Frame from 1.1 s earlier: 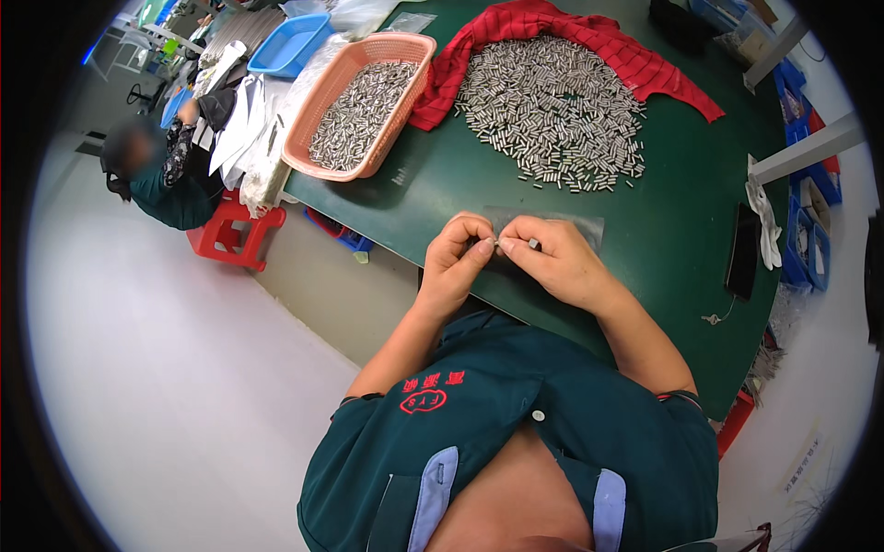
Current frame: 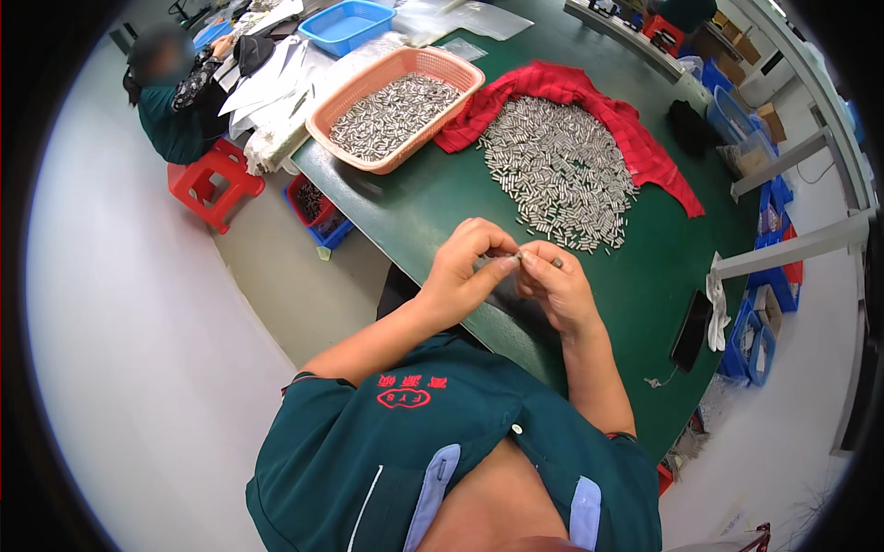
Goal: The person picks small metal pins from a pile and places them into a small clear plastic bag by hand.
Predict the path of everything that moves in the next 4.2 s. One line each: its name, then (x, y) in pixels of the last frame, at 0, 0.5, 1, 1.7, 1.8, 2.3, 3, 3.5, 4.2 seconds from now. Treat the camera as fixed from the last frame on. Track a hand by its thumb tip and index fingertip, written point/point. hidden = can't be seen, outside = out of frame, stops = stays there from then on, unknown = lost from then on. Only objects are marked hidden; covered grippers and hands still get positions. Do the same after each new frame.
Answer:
small silver metal pin: hidden hidden hidden (513, 236) (513, 244) (508, 258) (516, 252) (517, 250) (491, 269)
thin dark metal hand tool: (557, 264) (564, 267) (615, 253) (568, 259) (555, 265) (541, 274) (555, 266) (551, 266) (560, 254)
left hand: (509, 261)/(509, 252) (408, 127)/(403, 119) (503, 220)/(505, 213) (514, 233)/(509, 233) (509, 242)/(507, 240) (505, 256)/(503, 255) (511, 259)/(511, 247) (516, 256)/(512, 246) (484, 272)/(482, 264)
right hand: (529, 253)/(516, 262) (537, 250)/(523, 256) (599, 228)/(582, 227) (547, 243)/(536, 245) (531, 252)/(522, 253) (518, 261)/(516, 265) (529, 252)/(517, 258) (527, 250)/(513, 251) (608, 218)/(565, 225)

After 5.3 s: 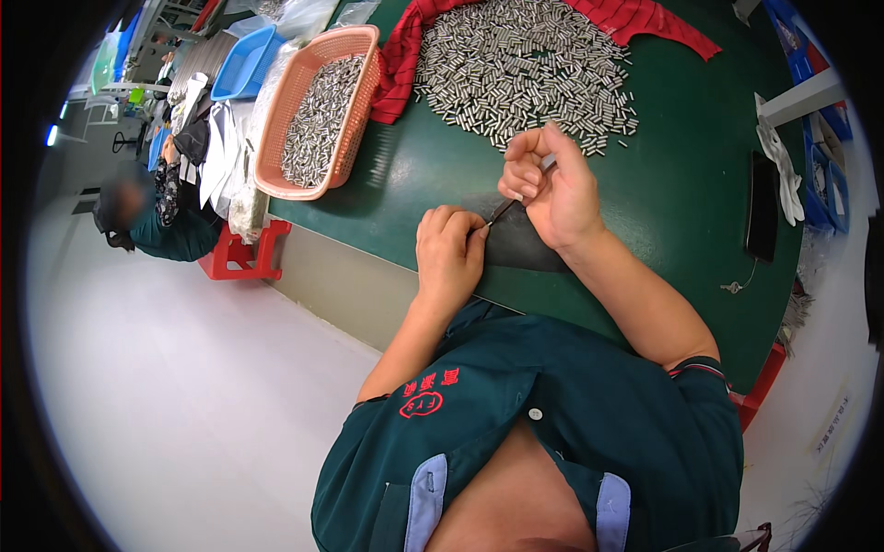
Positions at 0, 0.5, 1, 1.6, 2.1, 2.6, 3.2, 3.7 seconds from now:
small silver metal pin: (488, 225) (488, 227) (490, 225) (463, 222) (478, 228) (371, 159) hidden hidden
thin dark metal hand tool: (522, 190) (519, 195) (509, 203) (518, 205) (520, 227) (546, 209) (608, 161) (592, 165)
left hand: (481, 230)/(478, 226) (482, 230)/(478, 228) (483, 227)/(478, 227) (461, 225)/(460, 222) (472, 233)/(470, 229) (366, 168)/(363, 167) (491, 157)/(488, 148) (498, 156)/(495, 152)
right hand: (552, 124)/(517, 156) (540, 133)/(512, 168) (529, 152)/(509, 190) (485, 206)/(486, 211) (491, 232)/(494, 233) (513, 210)/(508, 214) (571, 139)/(555, 147) (555, 151)/(542, 160)

